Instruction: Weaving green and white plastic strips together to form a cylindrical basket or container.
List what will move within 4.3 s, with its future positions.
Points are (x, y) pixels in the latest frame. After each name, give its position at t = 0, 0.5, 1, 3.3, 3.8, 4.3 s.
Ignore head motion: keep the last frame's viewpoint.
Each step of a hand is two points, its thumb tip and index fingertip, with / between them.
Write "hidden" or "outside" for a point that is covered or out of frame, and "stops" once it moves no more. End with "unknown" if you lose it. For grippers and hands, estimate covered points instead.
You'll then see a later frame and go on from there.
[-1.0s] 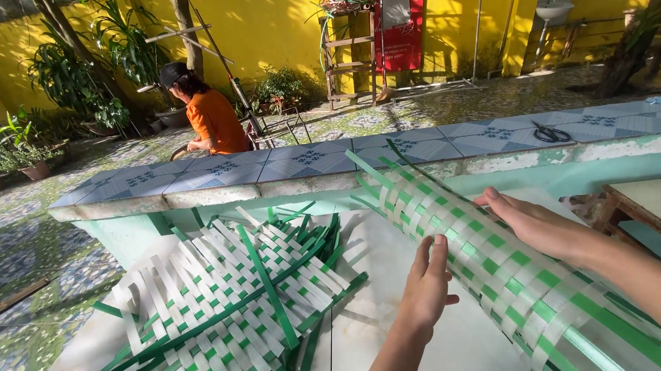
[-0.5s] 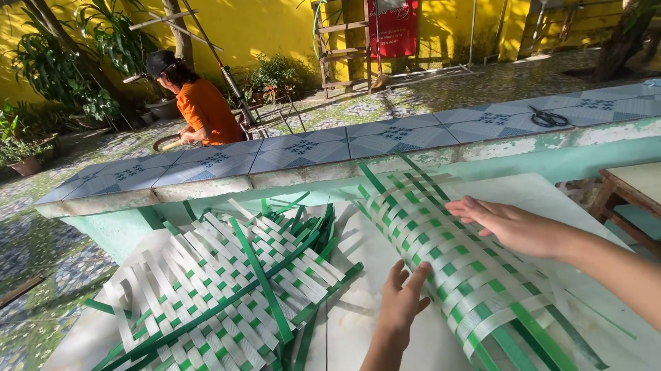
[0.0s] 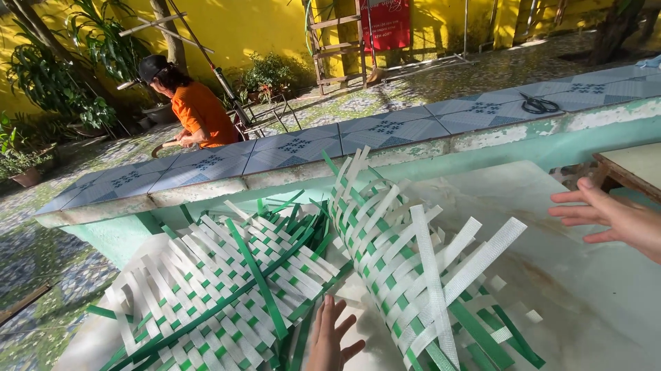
rolled green and white woven tube: (413, 270) (428, 260) (474, 252) (452, 257) (452, 257) (433, 224)
left hand: (328, 294)/(332, 295) (417, 306)/(397, 285) (418, 267)/(418, 262) unknown
right hand: (573, 176)/(548, 197) (522, 270)/(505, 265) (539, 265)/(528, 229) unknown

